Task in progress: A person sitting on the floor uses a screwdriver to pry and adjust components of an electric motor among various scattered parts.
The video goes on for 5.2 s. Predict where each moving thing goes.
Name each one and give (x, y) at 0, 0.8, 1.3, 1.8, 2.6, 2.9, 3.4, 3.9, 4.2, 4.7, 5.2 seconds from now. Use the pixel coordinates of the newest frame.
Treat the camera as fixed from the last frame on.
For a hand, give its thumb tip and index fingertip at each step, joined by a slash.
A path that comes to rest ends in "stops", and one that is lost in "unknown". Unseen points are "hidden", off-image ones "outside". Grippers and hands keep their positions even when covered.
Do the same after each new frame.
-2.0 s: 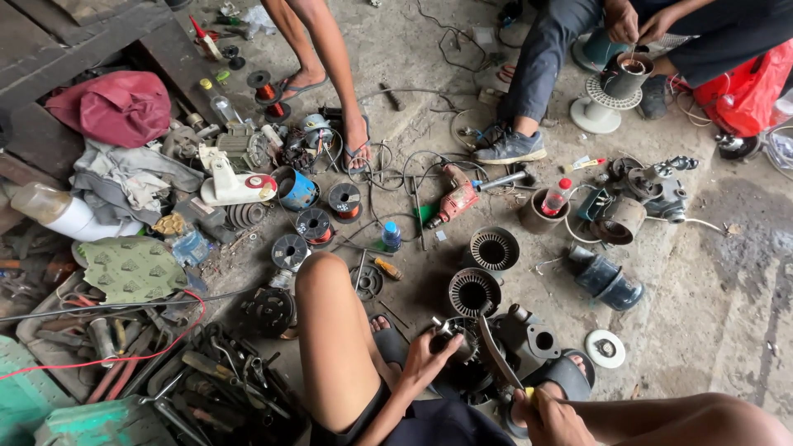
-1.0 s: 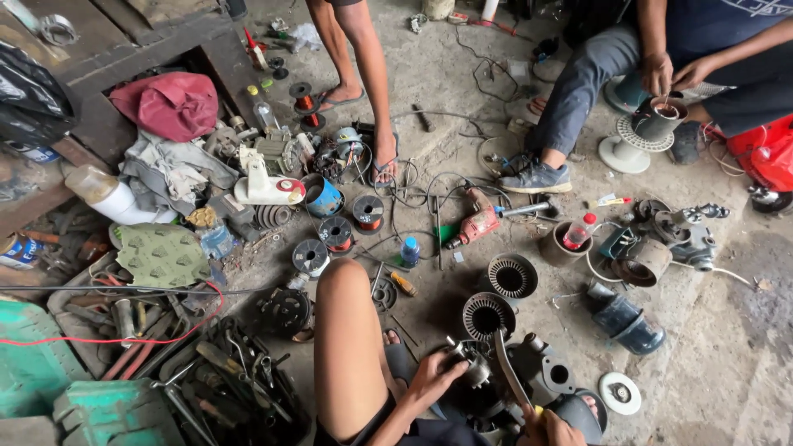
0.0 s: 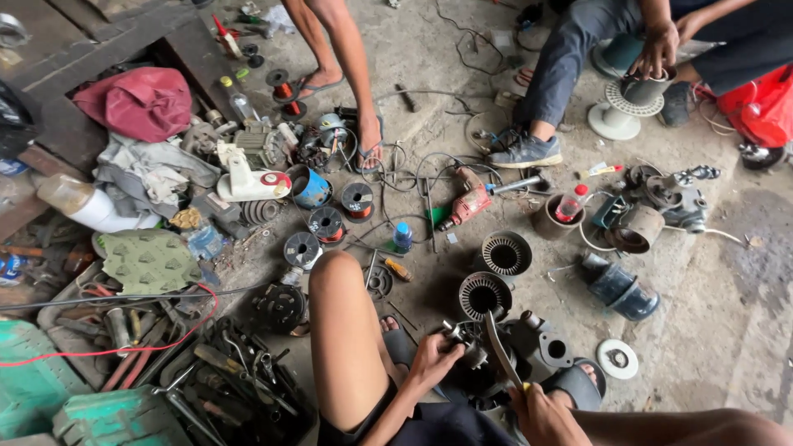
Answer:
wire brush with yellow handle: (507, 364) (513, 364) (517, 379) (516, 373) (506, 367) (522, 397) (516, 382) (512, 369) (517, 389) (516, 371) (514, 363)
metal motor rotor with shaft: (463, 341) (469, 347) (468, 346) (471, 354) (471, 359) (472, 358) (474, 362) (473, 367) stops
left hand: (463, 347)/(462, 351) (465, 355)/(464, 356) (465, 356)/(463, 355) (470, 360)/(468, 360) (473, 364)/(467, 371) (472, 365)/(465, 372) (472, 367)/(465, 375) (471, 374)/(466, 380) (474, 374)/(470, 378) stops
right hand: (514, 393)/(532, 408) (517, 391)/(535, 408) (528, 401)/(553, 430) (521, 403)/(536, 422) (510, 397)/(528, 417) (532, 421)/outside (525, 412)/(542, 426) (510, 390)/(530, 414) (522, 420)/(542, 440) (523, 396)/(541, 413) (516, 386)/(536, 414)

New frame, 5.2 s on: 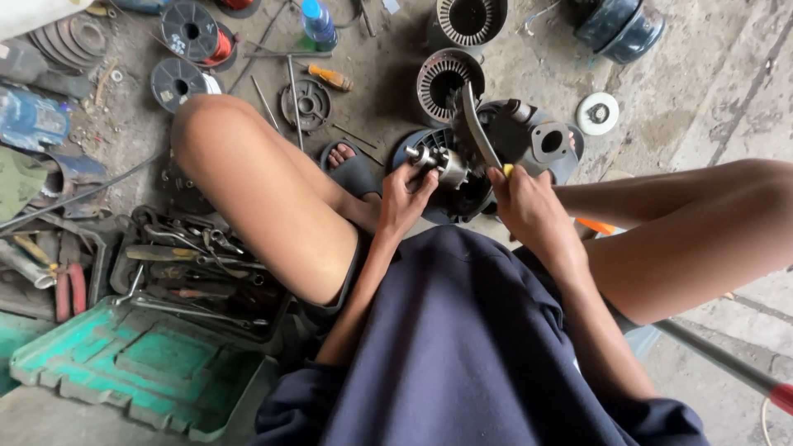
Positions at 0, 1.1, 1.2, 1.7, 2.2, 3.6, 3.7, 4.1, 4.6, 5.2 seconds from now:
wire brush with yellow handle: (486, 147) (477, 178) (463, 154) (482, 145) (485, 155) (507, 218) (503, 219) (497, 159) (492, 152) (497, 151)
metal motor rotor with shaft: (441, 164) (434, 157) (433, 157) (442, 162) (438, 165) (445, 166) (443, 170) (442, 166) (438, 145) (432, 135)
left hand: (438, 170)/(434, 171) (438, 169)/(432, 161) (434, 166)/(429, 161) (440, 170)/(433, 174) (432, 172)/(427, 170) (461, 188)/(441, 170) (456, 191)/(439, 173) (452, 189)/(435, 170) (447, 157)/(433, 146) (438, 156)/(425, 120)
right hand: (491, 174)/(513, 196) (482, 204)/(499, 223) (469, 181)/(487, 204) (491, 170)/(510, 193) (495, 176)/(518, 194) (522, 252)/(534, 277) (520, 256)/(534, 279) (506, 198)/(526, 178) (506, 187)/(515, 200) (514, 184)/(524, 199)

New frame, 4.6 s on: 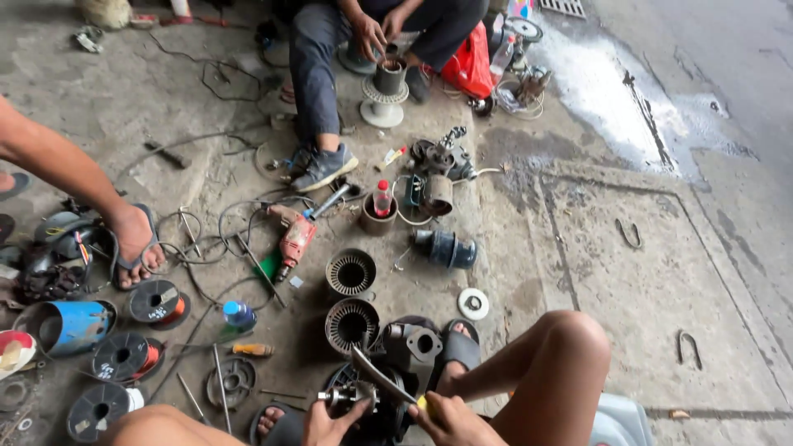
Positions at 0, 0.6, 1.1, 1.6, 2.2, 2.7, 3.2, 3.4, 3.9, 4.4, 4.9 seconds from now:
wire brush with yellow handle: (394, 388) (395, 386) (387, 380) (379, 389) (382, 406) (376, 381) (384, 412) (391, 408) (385, 402) (389, 392) (396, 396)
metal motor rotor with shaft: (353, 395) (347, 387) (341, 391) (332, 396) (337, 408) (341, 401) (353, 416) (354, 424) (357, 419) (354, 417) (354, 406)
left hand: (363, 404)/(350, 398) (357, 405)/(339, 376) (337, 388)/(338, 383) (345, 410)/(336, 385) (343, 408)/(336, 407) (345, 407)/(341, 413) (351, 420)/(343, 416) (351, 425)/(343, 415) (353, 429)/(344, 415) (353, 426)/(344, 418) (344, 418)/(339, 411)
right hand: (416, 414)/(430, 421) (417, 410)/(434, 418) (413, 405)/(427, 415) (399, 412)/(412, 425) (402, 427)/(418, 429) (393, 413)/(416, 418) (411, 427)/(416, 401) (405, 429)/(423, 414) (408, 426)/(419, 423) (405, 413)/(429, 425) (420, 420)/(442, 429)

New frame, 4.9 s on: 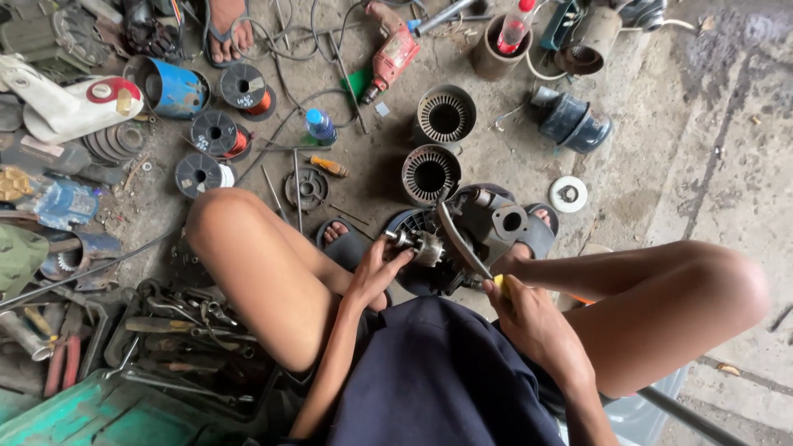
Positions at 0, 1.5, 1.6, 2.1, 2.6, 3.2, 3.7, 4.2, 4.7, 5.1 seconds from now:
wire brush with yellow handle: (471, 258) (466, 249) (464, 235) (465, 250) (469, 239) (470, 239) (475, 250) (470, 244) (465, 246) (468, 239)
metal motor rotor with shaft: (420, 247) (418, 239) (419, 236) (415, 236) (422, 235) (425, 235) (420, 234) (416, 231) stops
left hand: (407, 254)/(403, 245) (374, 225)/(386, 207) (383, 218)/(389, 210) (425, 243)/(410, 240) (417, 236)/(412, 240) (415, 240)/(417, 222) (413, 239)/(403, 211) (405, 228)/(392, 206) stops
right hand: (490, 291)/(508, 306) (482, 276)/(498, 293) (476, 269)/(491, 283) (481, 273)/(500, 292) (484, 264)/(500, 282) (485, 266)/(502, 282) (490, 277)/(513, 299) (487, 271)/(506, 289) (484, 271)/(504, 291) (483, 263)/(502, 286)

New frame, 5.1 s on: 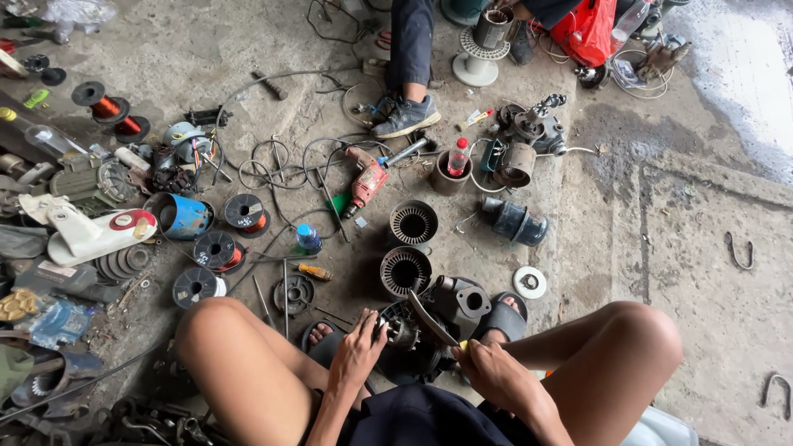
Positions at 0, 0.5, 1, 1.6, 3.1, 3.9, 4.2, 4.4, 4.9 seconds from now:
left hand: (384, 329)/(373, 315) (377, 329)/(367, 313) (373, 329)/(364, 314) (377, 304)/(383, 328) (369, 302)/(386, 333) (411, 353)/(396, 333) (412, 343)/(399, 338) (411, 346)/(398, 340) (415, 352)/(398, 330)

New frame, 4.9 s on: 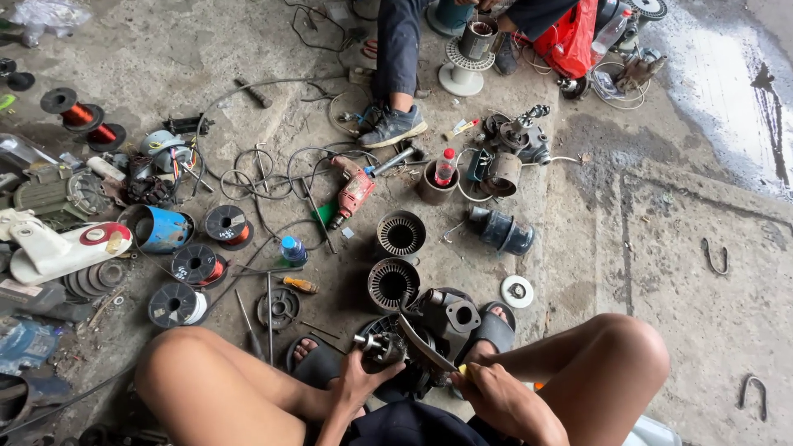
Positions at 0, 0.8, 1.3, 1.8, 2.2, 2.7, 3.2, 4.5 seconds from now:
left hand: (402, 368)/(384, 346) (394, 373)/(381, 346) (391, 374)/(380, 343) (393, 376)/(381, 350) (393, 373)/(380, 347) (381, 366)/(373, 346) (388, 373)/(378, 350) (381, 378)/(363, 349)

